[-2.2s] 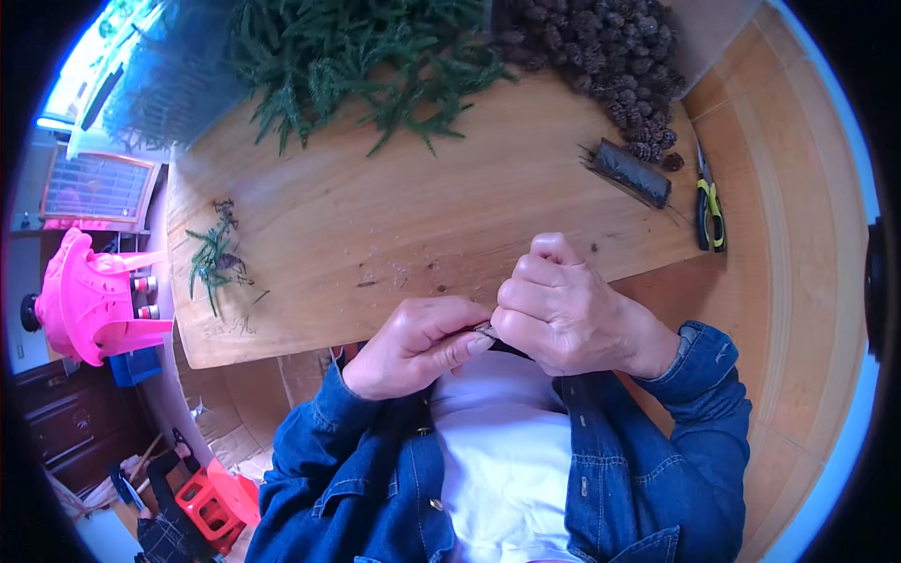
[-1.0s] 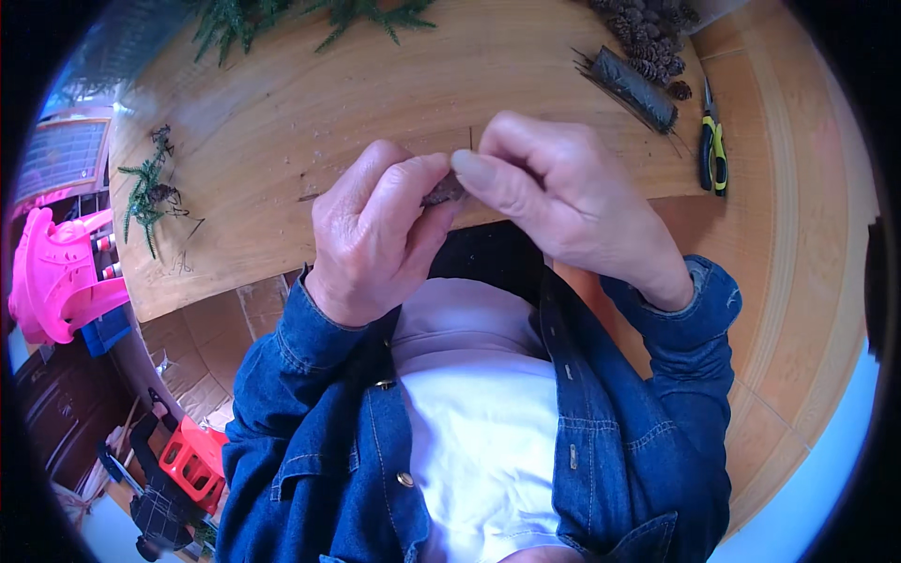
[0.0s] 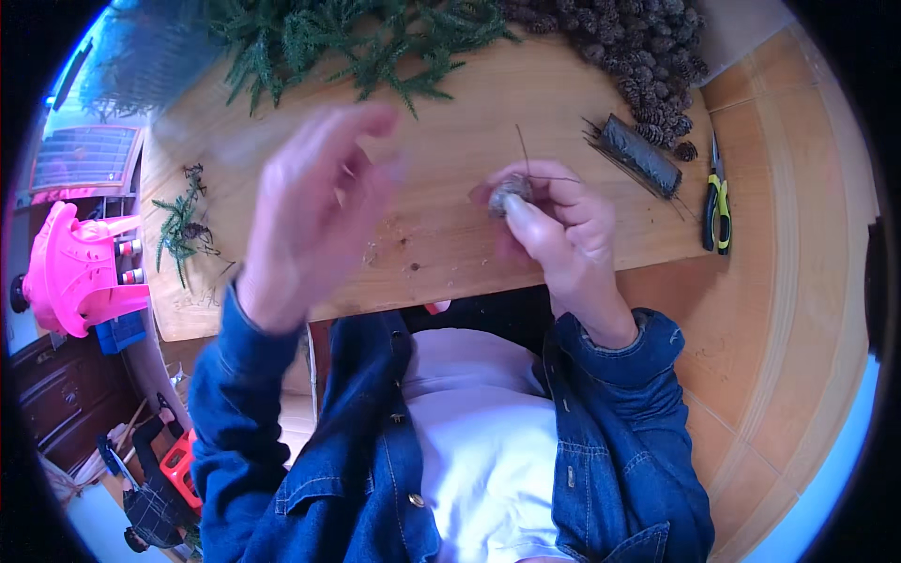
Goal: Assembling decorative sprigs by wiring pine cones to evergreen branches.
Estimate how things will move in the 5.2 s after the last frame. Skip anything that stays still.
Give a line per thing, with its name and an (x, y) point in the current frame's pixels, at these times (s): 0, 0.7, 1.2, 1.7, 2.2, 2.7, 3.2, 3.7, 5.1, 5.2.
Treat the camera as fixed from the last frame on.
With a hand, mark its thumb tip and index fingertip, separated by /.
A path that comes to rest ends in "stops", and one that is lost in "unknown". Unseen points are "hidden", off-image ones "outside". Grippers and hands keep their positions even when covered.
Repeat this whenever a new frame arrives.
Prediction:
small brown pine cone with wire: (510, 194) (528, 206) (524, 206) (476, 208) (468, 227) (521, 234) (537, 262) (467, 282) (439, 268) (439, 268)
green evergreen sprig: hidden (380, 21) (329, 72) (382, 188) (397, 230) (397, 240) (399, 237) (411, 224) (419, 240) (420, 241)
left hand: (389, 171)/(389, 127) (393, 20)/(378, 18) (273, 77)/(301, 68) (313, 201)/(344, 186) (337, 230)/(373, 198) (346, 234)/(369, 206) (340, 227)/(374, 204) (378, 234)/(390, 212) (394, 265)/(396, 248) (396, 268)/(396, 248)
right hand: (512, 208)/(490, 182) (519, 222)/(517, 186) (514, 228)/(505, 183) (479, 215)/(461, 170) (471, 227)/(454, 194) (520, 243)/(508, 200) (532, 287)/(532, 224) (455, 305)/(455, 254) (431, 292)/(429, 209) (431, 292)/(432, 219)

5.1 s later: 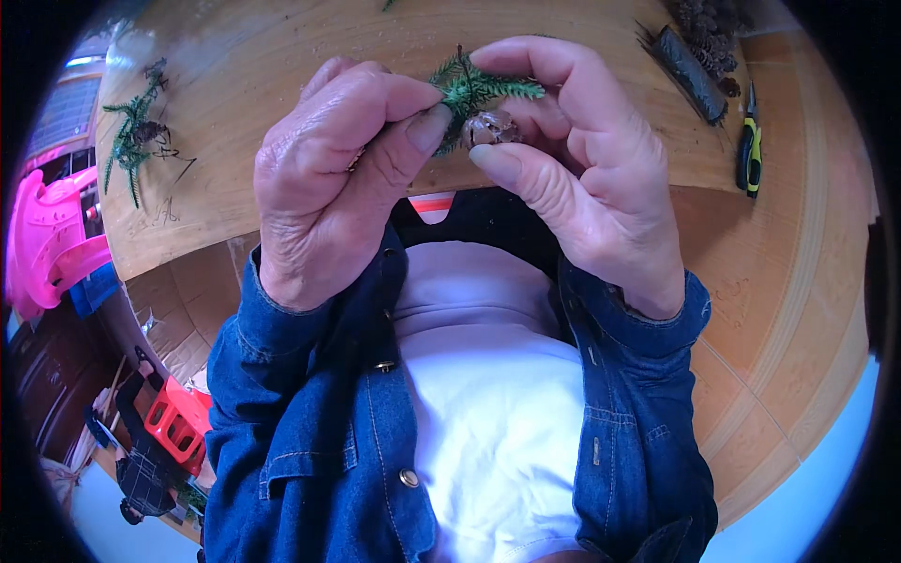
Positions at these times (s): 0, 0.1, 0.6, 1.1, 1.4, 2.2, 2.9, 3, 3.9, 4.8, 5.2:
small brown pine cone with wire: (491, 132) (489, 134) (497, 135) (496, 133) (507, 136) (468, 155) (464, 182) (462, 196) (487, 206) (462, 217) (463, 218)
green evergreen sprig: (465, 93) (464, 96) (475, 95) (469, 81) (471, 85) (475, 98) (469, 143) (475, 159) (498, 175) (490, 197) (493, 194)
left hand: (423, 128)/(425, 106) (423, 132)/(425, 107) (456, 127)/(447, 101) (441, 110)/(439, 89) (436, 113)/(442, 87) (430, 107)/(435, 102) (448, 141)/(451, 127) (451, 152)/(450, 143) (477, 177)/(469, 155) (454, 189)/(459, 167) (451, 181)/(462, 159)
right hand: (479, 164)/(482, 56) (478, 164)/(481, 72) (482, 167)/(493, 85) (476, 164)/(492, 71) (476, 164)/(494, 74) (542, 96)/(556, 47) (467, 114)/(484, 102) (473, 130)/(499, 113) (497, 136)/(535, 131) (494, 160)/(516, 146) (503, 176)/(529, 158)

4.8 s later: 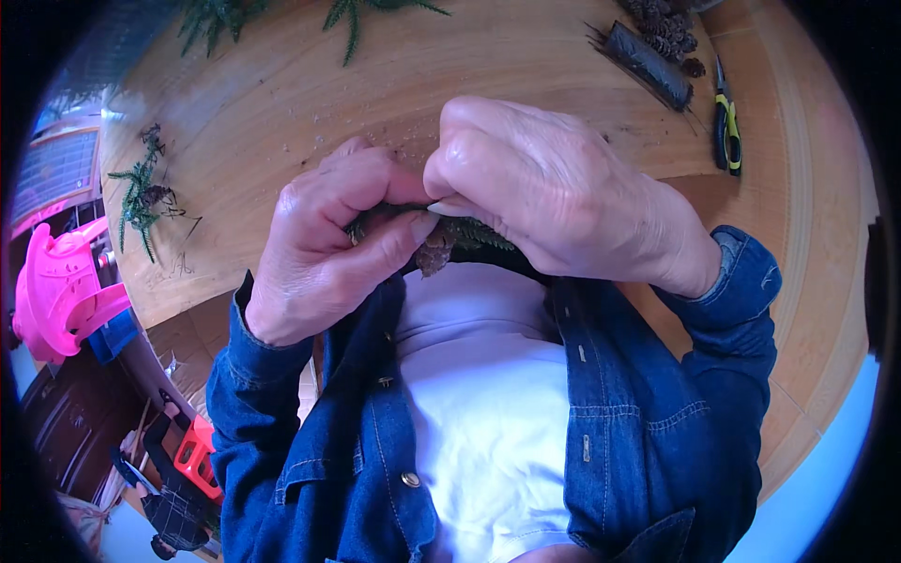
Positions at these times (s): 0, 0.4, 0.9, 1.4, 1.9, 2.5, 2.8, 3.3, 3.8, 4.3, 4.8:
small brown pine cone with wire: (435, 249) (436, 251) (436, 238) (438, 225) (440, 280) (428, 219) (447, 223) (444, 218) (446, 224) (442, 223) (440, 234)
green evergreen sprig: (458, 228) (459, 225) (452, 191) (421, 172) (459, 241) (436, 175) (454, 176) (447, 174) (445, 181) (440, 183) (432, 202)
yellow and black needle-nose pliers: (725, 117) (725, 117) (725, 117) (725, 117) (725, 117) (727, 116) (720, 110) (750, 152) (576, 213) (562, 203) (549, 194)
left hand: (424, 226)/(427, 206) (421, 219)/(427, 199) (404, 227)/(411, 192) (401, 218)/(413, 196) (421, 258)/(439, 236) (399, 208)/(406, 167) (419, 202)/(426, 160) (413, 189)/(425, 151) (414, 192)/(433, 158) (409, 184)/(425, 157) (407, 178)/(421, 167)
right hand: (452, 197)/(464, 183) (463, 209)/(482, 190) (495, 194)/(488, 154) (486, 245)/(500, 215) (496, 241)/(515, 230) (738, 127)/(741, 133) (715, 131)/(730, 137) (774, 174)/(753, 170) (613, 293)/(597, 259) (608, 286)/(584, 251) (599, 238)/(587, 223)

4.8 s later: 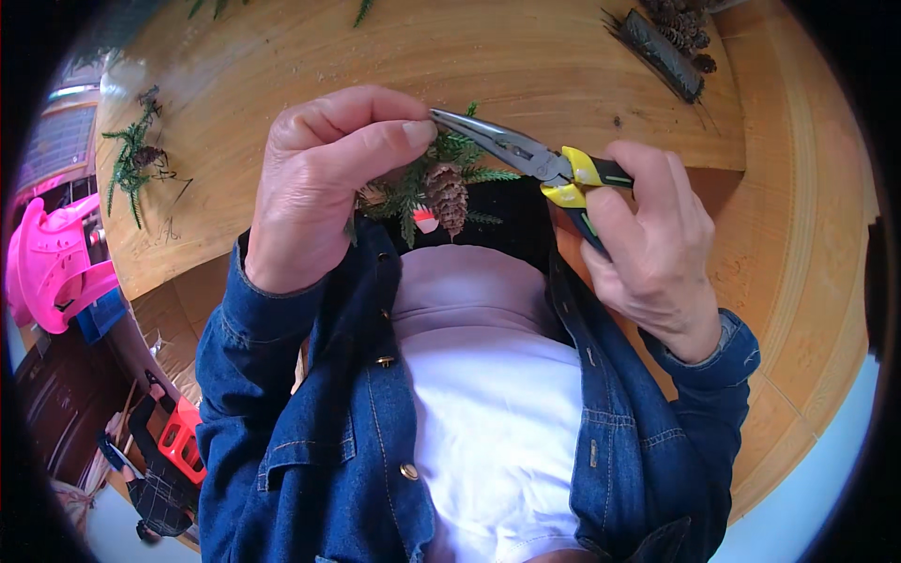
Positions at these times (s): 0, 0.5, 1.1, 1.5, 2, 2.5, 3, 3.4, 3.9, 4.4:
small brown pine cone with wire: (446, 196) (428, 204) (425, 207) (428, 210) (435, 223) (435, 219) (443, 222) (450, 213) (455, 225) (459, 218)
green evergreen sprig: (439, 162) (430, 167) (419, 170) (421, 176) (442, 186) (431, 180) (442, 178) (451, 176) (461, 195) (463, 187)
yellow and black needle-nose pliers: (558, 170) (564, 189) (552, 183) (544, 181) (585, 158) (557, 170) (585, 180) (588, 192) (580, 208) (578, 205)
left hand: (414, 134)/(430, 126) (388, 132)/(412, 121) (387, 138)/(410, 122) (389, 143)/(411, 131) (410, 150)/(430, 136) (405, 147)/(425, 128) (411, 157)/(426, 134) (414, 172)/(424, 148) (423, 187)/(436, 168) (429, 184)/(430, 169)
right hand: (608, 216)/(598, 199) (614, 270)/(583, 224) (610, 268)/(580, 227) (592, 237)/(578, 210) (639, 243)/(608, 195) (628, 237)/(590, 198) (633, 276)/(613, 223) (671, 313)/(616, 247) (664, 307)/(618, 255) (648, 293)/(612, 251)

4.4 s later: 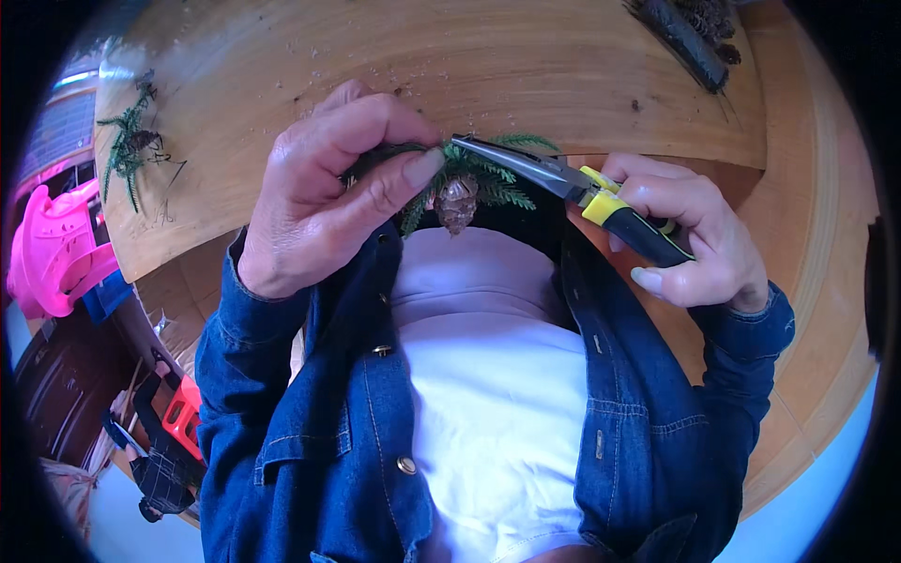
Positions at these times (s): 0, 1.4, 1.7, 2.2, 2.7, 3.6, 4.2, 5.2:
small brown pine cone with wire: (456, 203) (174, 127) hidden hidden hidden hidden hidden hidden
green evergreen sprig: (462, 169) (162, 110) hidden hidden hidden hidden hidden hidden
yellow and black needle-nose pliers: (588, 193) (535, 156) (543, 126) (768, 115) (749, 93) (756, 103) stops
evergreen sprig with attached pine cone: (131, 139) hidden (155, 141) (129, 294) hidden hidden hidden hidden
thin brown wire: hidden hidden hidden hidden (718, 107) (718, 107) (733, 117) (675, 74)
left hand: (423, 165)/(426, 148) (138, 117)/(146, 107) (120, 162)/(123, 155) (120, 320)/(132, 318) (184, 315)/(190, 338) outside outside outside
right hand: (660, 295)/(623, 244) (608, 290)/(576, 222) (597, 256)/(568, 199) (747, 149)/(752, 147) (741, 114)/(755, 118) (759, 148)/(768, 158) (749, 133)/(749, 136) (692, 94)/(694, 98)

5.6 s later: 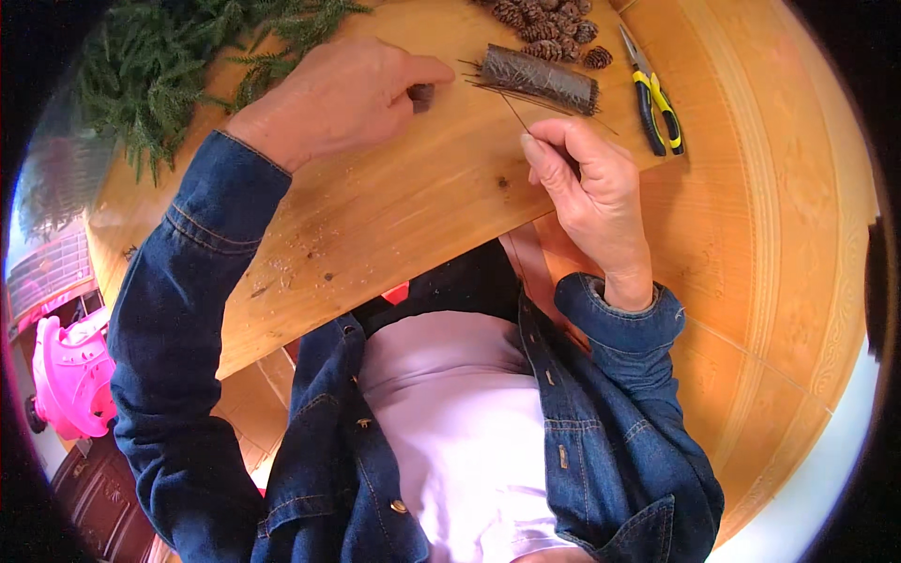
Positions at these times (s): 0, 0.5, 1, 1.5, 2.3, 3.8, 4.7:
small brown pine cone: (420, 94) (433, 98) (364, 236) (327, 286) (334, 276) (337, 275) (387, 285)
thin brown wire: (518, 120) (508, 115) (379, 215) (330, 272) (341, 248) (351, 258) (390, 271)
left hand: (412, 92)/(431, 82) (428, 111)/(439, 79) (371, 269)/(364, 217) (346, 311)/(313, 259) (332, 296)/(325, 243) (298, 266)/(328, 245) (370, 287)/(383, 264)
right hand: (530, 145)/(533, 144) (514, 140)/(515, 138) (416, 249)/(418, 237) (366, 311)/(357, 300) (377, 291)/(367, 284) (386, 298)/(380, 293) (442, 309)/(429, 299)

